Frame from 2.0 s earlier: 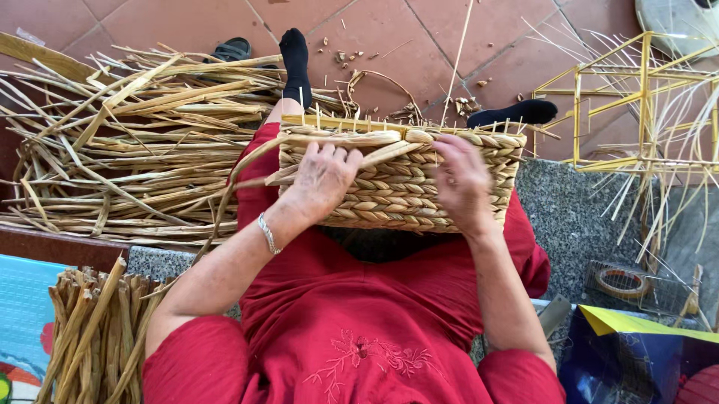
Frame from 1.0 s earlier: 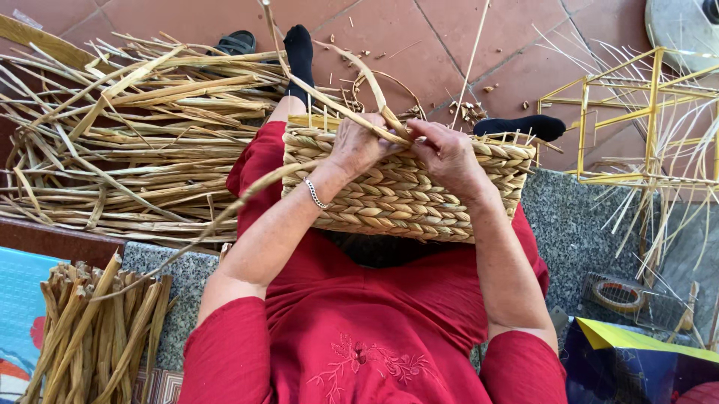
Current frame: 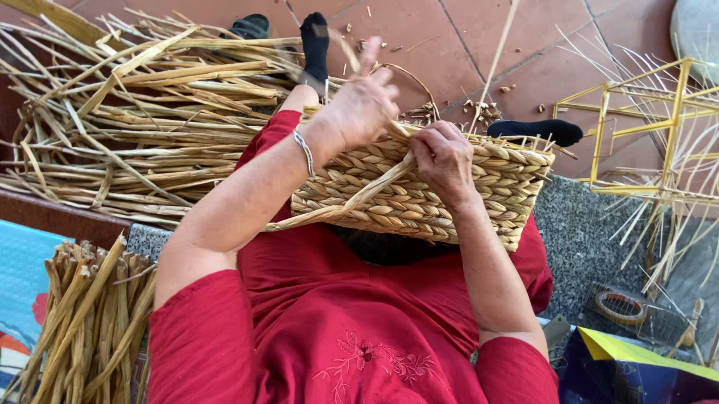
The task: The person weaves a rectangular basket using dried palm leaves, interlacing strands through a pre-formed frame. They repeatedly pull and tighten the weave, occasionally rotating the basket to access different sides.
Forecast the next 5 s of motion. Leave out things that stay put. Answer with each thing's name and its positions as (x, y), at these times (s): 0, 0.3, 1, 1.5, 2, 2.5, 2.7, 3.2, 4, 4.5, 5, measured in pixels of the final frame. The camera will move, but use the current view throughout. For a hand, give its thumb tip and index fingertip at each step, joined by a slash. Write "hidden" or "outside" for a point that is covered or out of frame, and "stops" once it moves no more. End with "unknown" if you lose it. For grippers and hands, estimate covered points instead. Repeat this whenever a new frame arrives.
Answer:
rectangular woven basket: (420, 185) (417, 184) (408, 182) (407, 164) (405, 169) (409, 186) (402, 179) (406, 176) (392, 175) (389, 175) (384, 177)
tapered dried leaf strand: (343, 47) (387, 149) (335, 143) (340, 143) (335, 141) (297, 147) (289, 140) (292, 137) (303, 141) (295, 137) (294, 121)
left hand: (376, 127)/(377, 116) (372, 161)/(371, 154) (319, 151)/(294, 143) (316, 148)/(292, 147) (285, 147)/(274, 148) (78, 257)/(80, 260) (106, 304)/(112, 302) (123, 312)/(129, 301) (188, 185)/(186, 178) (186, 193)/(184, 183) (229, 195)/(228, 193)
right hand: (412, 139)/(412, 136) (413, 139)/(414, 138) (405, 138)/(408, 133) (404, 139)/(407, 133) (415, 139)/(418, 134) (425, 151)/(428, 148) (424, 147)/(427, 142) (426, 141)/(431, 141) (418, 143)/(424, 141) (415, 145)/(420, 143) (407, 143)/(412, 139)

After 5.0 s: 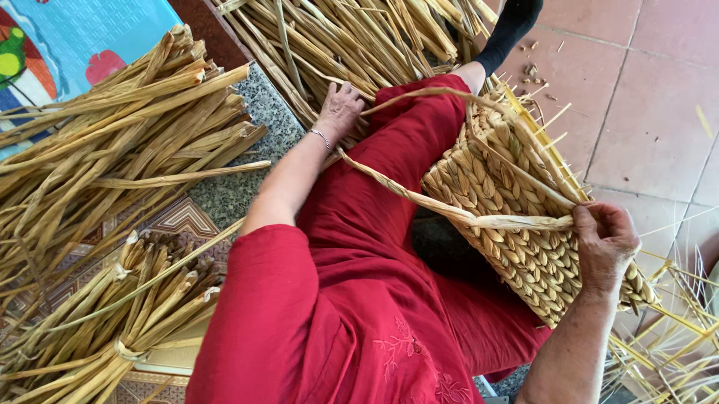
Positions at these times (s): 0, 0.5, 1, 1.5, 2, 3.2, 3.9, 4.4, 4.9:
rectangular woven basket: (526, 213) (555, 222) (590, 230) (587, 231) (596, 239) (587, 242) (590, 241) (585, 237) (567, 232)
long twisted dried leaf strand: (436, 205) (442, 211) (496, 223) (561, 224) (472, 143) (534, 94) (497, 124) (542, 69) (553, 64)
tapered dried leaf strand: (494, 107) (501, 118) (524, 123) (529, 130) (570, 192) (510, 204) (456, 160) (567, 148) (527, 104)
thin dried leaf strand: (337, 81) (317, 62) (521, 143) (529, 145) (559, 187) (518, 221) (540, 214) hidden hidden
left hand: (357, 110)/(357, 108) (256, 19)/(261, 7) (588, 209)/(596, 203) (579, 216)/(602, 204) (566, 165)/(555, 162) (584, 170)/(590, 163) (523, 207)/(544, 183) (559, 203)/(574, 201) (555, 179)/(559, 177)
right hand: (579, 207)/(586, 207) (599, 219)/(603, 221) (596, 222)/(604, 222) (599, 207)/(608, 207) (592, 223)/(608, 206) (590, 206)/(593, 208) (590, 196)/(591, 187) (583, 203)/(592, 197) (588, 203)/(595, 198)

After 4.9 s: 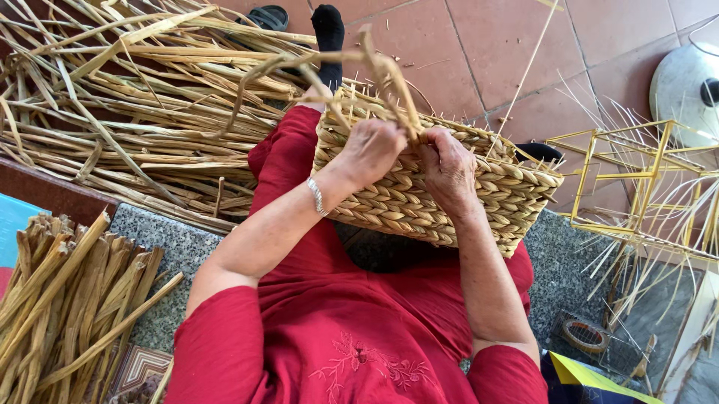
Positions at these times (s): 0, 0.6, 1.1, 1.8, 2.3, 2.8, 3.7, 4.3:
long twisted dried leaf strand: (309, 58) (278, 150) (284, 146) (347, 135) (299, 108) (303, 115) (275, 126) (283, 131)
tapered dried leaf strand: (326, 95) (340, 47) (261, 107) (352, 150) (284, 159) (292, 172) (343, 185) (273, 178)
thin dried leaf strand: hidden hidden hidden (378, 164) (329, 175) (281, 185) (361, 202) (267, 198)
left hand: (399, 136)/(402, 132) (358, 134)/(388, 108) (373, 156)/(378, 146) (320, 151)/(314, 143) (371, 146)/(370, 135) (389, 134)/(393, 133) (352, 124)/(343, 120) (353, 182)/(345, 168)
right hand: (421, 144)/(422, 138) (404, 151)/(403, 143) (405, 141)/(408, 139) (410, 128)/(402, 127) (400, 142)/(400, 132) (408, 138)/(410, 136) (387, 136)/(393, 136) (378, 132)/(374, 134)

